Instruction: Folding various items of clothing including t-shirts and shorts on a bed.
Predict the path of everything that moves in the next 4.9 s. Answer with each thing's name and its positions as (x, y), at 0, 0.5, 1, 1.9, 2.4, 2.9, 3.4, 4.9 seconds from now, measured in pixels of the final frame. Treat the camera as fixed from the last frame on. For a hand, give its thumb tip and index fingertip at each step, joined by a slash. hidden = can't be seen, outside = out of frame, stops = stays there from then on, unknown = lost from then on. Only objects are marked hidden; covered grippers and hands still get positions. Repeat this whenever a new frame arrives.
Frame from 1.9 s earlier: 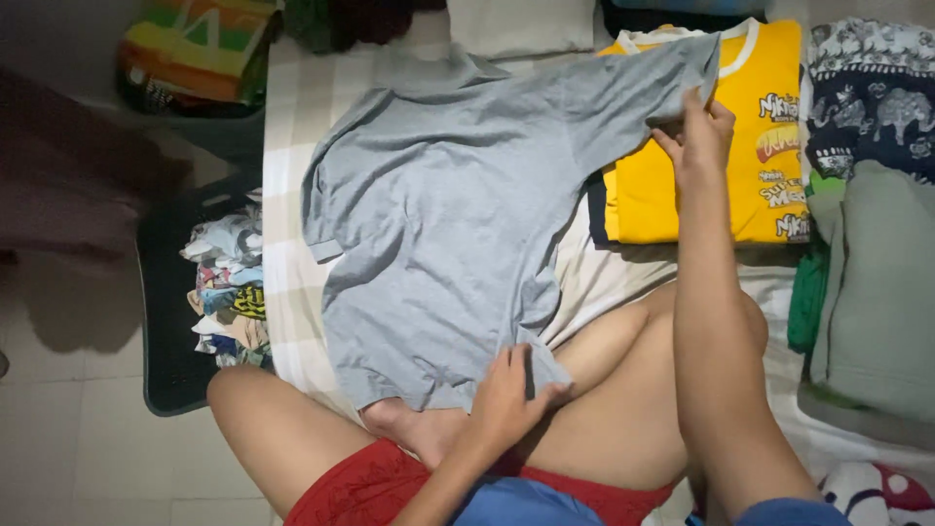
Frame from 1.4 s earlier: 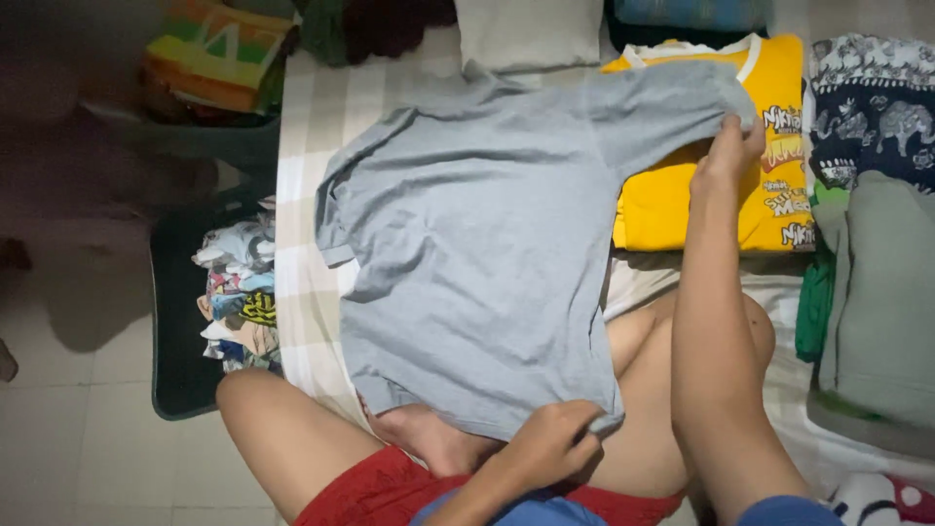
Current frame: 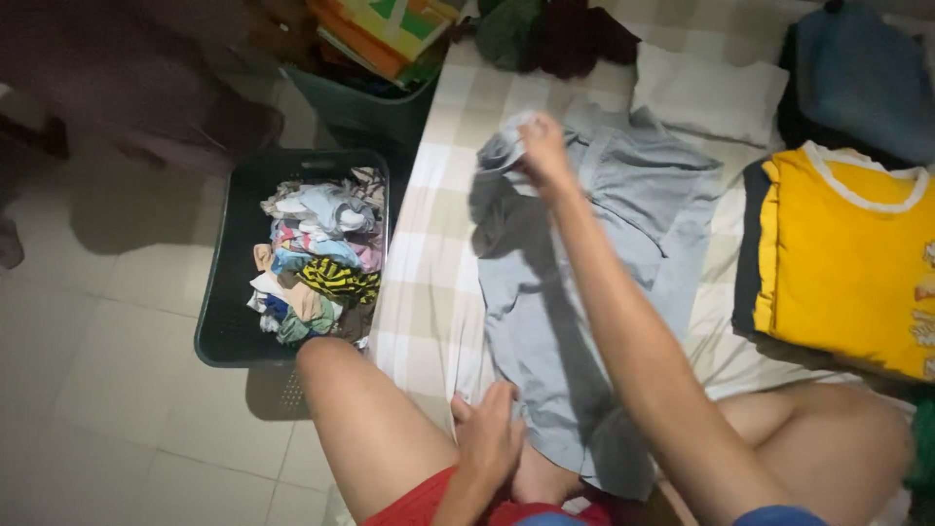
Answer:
light gray polo shirt: (584, 285) (604, 296) (586, 286) (603, 302) (602, 310) (607, 304) (611, 306) (599, 309)
left hand: (518, 417)/(508, 395) (563, 434)/(526, 383) (481, 418)/(473, 420) (516, 442)/(529, 410) (519, 459)/(517, 435) (628, 413)/(603, 411) (644, 421)/(629, 422) (492, 293)/(499, 272)
right hand: (523, 121)/(522, 116) (675, 184)/(672, 178) (600, 69)/(604, 55) (637, 435)/(646, 404) (652, 484)/(639, 473) (642, 367)/(648, 367) (646, 217)/(650, 205) (738, 337)/(725, 311)

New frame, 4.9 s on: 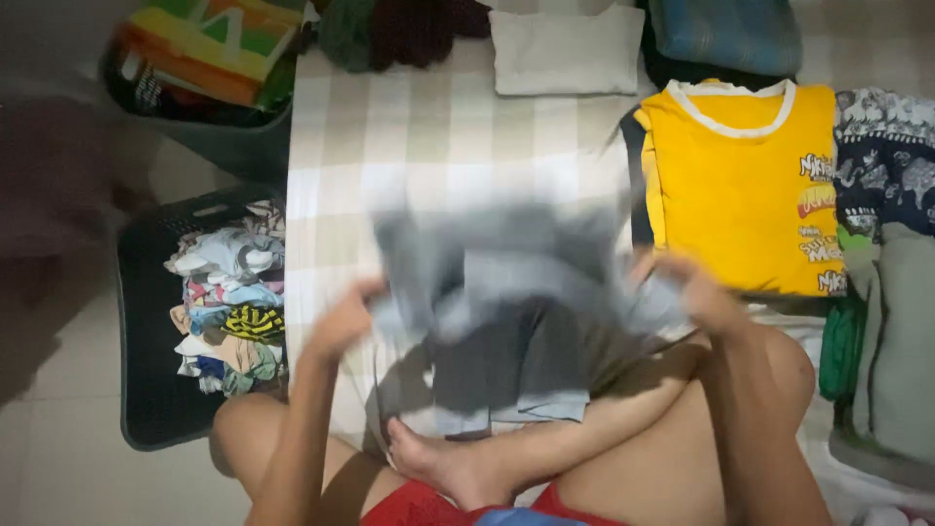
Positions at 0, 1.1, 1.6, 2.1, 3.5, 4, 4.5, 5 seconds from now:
light gray polo shirt: (511, 300) (504, 337) (503, 330) (500, 323) (507, 316) (457, 293) (461, 298) (471, 301)
left hand: (401, 311)/(407, 286) (443, 353)/(447, 346) (430, 255)/(418, 260) (432, 305)/(411, 312) (467, 305)/(457, 269) (497, 253)/(525, 229) (413, 372)/(381, 351) (417, 400)/(402, 377)
right hand: (648, 295)/(632, 272) (570, 335)/(571, 323) (568, 244)/(575, 250) (563, 291)/(586, 288) (552, 330)/(555, 313) (424, 356)/(434, 340) (539, 333)/(553, 318) (574, 344)/(582, 339)

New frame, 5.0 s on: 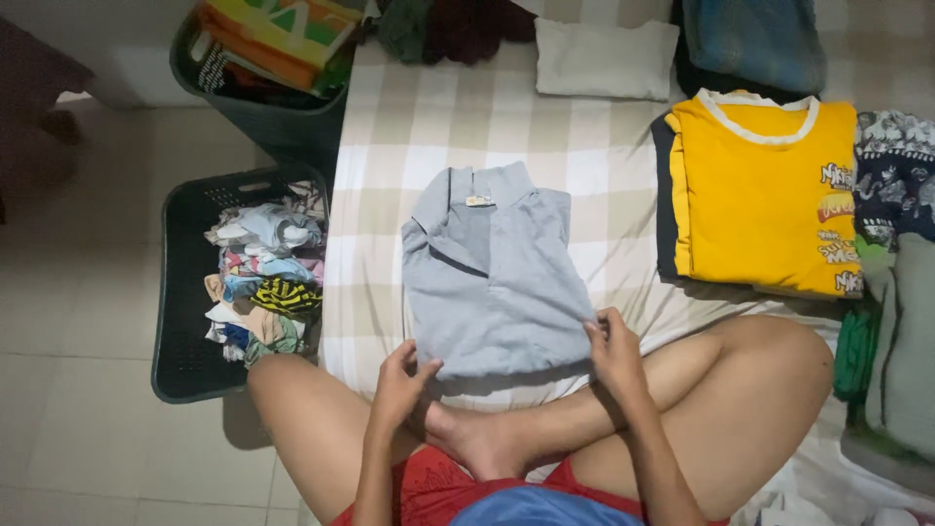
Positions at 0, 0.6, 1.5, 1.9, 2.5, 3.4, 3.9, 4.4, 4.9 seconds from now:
light gray polo shirt: (494, 278) (495, 277) (493, 270) (502, 273) (486, 268) (747, 154) (739, 205) (714, 222) (768, 195)
left hand: (438, 365)/(425, 345) (420, 222)/(413, 224) (433, 276)/(404, 269) (446, 320)/(430, 314) (439, 288)/(409, 259) (682, 157)/(647, 120) (676, 215)/(653, 174) (659, 140)/(645, 139) (595, 142)/(590, 137)
right hand: (587, 322)/(595, 319) (548, 223)/(558, 224) (562, 268)/(582, 257) (576, 311)/(586, 310) (606, 268)/(558, 257) (821, 143)/(822, 123) (810, 220)/(823, 214) (789, 161)/(806, 158) (769, 139)/(788, 123)

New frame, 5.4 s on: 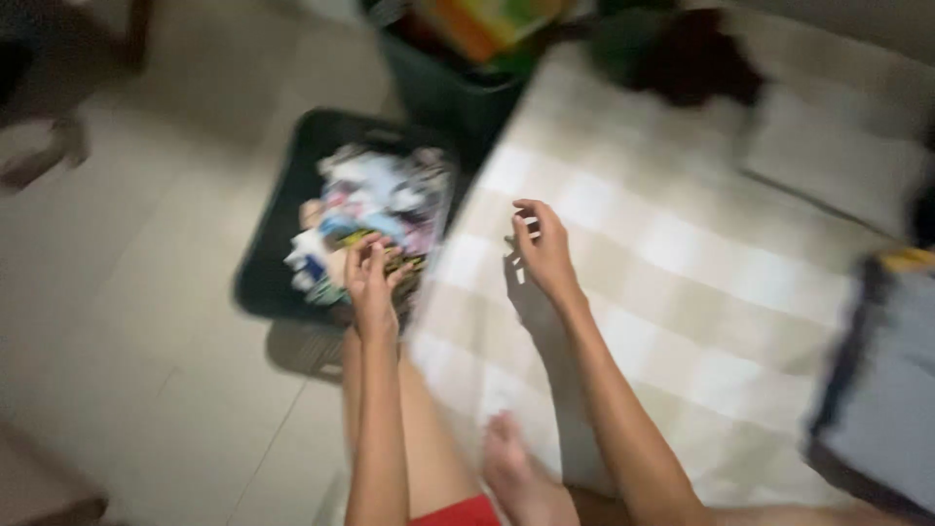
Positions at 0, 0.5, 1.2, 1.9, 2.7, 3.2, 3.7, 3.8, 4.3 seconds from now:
yellow and black striped shorts: (383, 256) (383, 256) (343, 205) (378, 202) (564, 384) (565, 371) (577, 388) (578, 397) (584, 410)
left hand: (379, 245)/(380, 238) (332, 234)/(336, 231) (363, 228)/(370, 220) (341, 246)/(365, 216) (502, 363)/(531, 357) (507, 350)/(494, 341) (477, 344)/(460, 334) (471, 342)/(452, 340) (488, 321)/(491, 328)
right hand: (518, 219)/(518, 205) (379, 179)/(379, 169) (385, 220)/(386, 201) (498, 208)/(481, 198) (624, 417)/(635, 382) (544, 471)/(579, 429) (641, 498)/(637, 450) (676, 488)/(667, 440) outside

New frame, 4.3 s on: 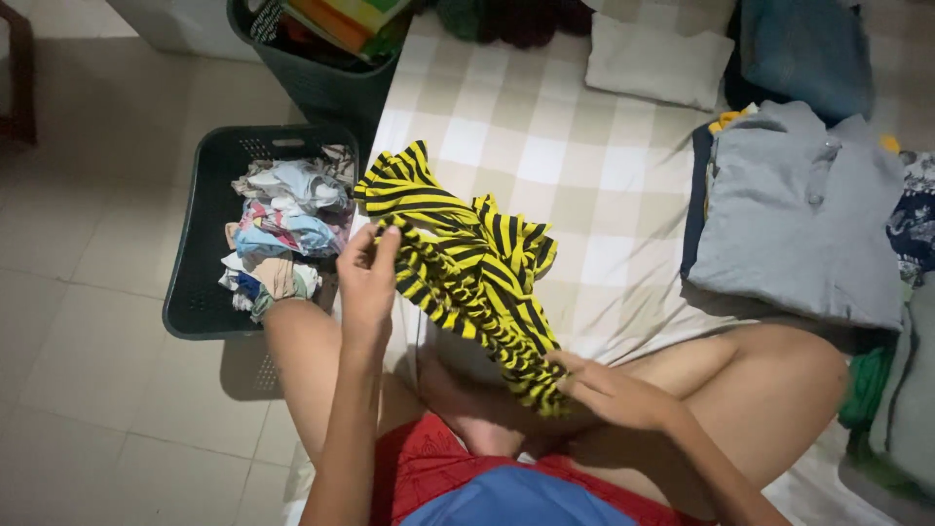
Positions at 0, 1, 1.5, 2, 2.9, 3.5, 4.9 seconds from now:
yellow and black striped shorts: (475, 270) (582, 134) (551, 211) (504, 255) (513, 270) (569, 312) (555, 249)
left hand: (393, 231)/(398, 238) (405, 180)/(413, 154) (389, 301)/(386, 285) (400, 331)/(356, 319) (479, 450)/(483, 433) (497, 437)/(490, 425) (521, 475)/(505, 487)
right hand: (565, 385)/(559, 391) (749, 253)/(755, 246) (571, 379)/(572, 373) (576, 328)/(579, 315) (721, 235)/(717, 233) (845, 237)/(838, 233) (516, 324)/(504, 306)

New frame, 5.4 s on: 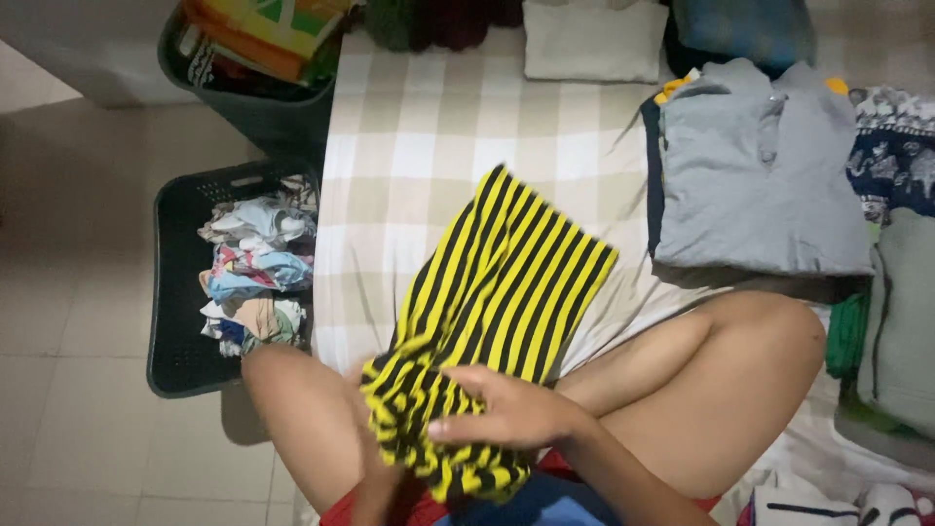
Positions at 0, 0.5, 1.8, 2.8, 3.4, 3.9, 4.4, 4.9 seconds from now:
yellow and black striped shorts: (485, 321) (637, 239) (503, 253) (499, 257) (508, 240) (502, 250) (502, 250) (495, 253)
left hand: (450, 446)/(436, 410) (407, 370)/(414, 341) (441, 309)/(436, 282) (394, 316)/(391, 305) (378, 264)/(354, 247) (347, 288)/(349, 291) (410, 329)/(398, 334) (373, 278)/(363, 293)
right hand: (435, 421)/(420, 398) (751, 157)/(729, 136) (487, 310)/(481, 289) (589, 236)/(591, 228) (451, 337)/(451, 326) (453, 277)/(450, 264) (475, 328)/(453, 314) (628, 175)/(653, 156)

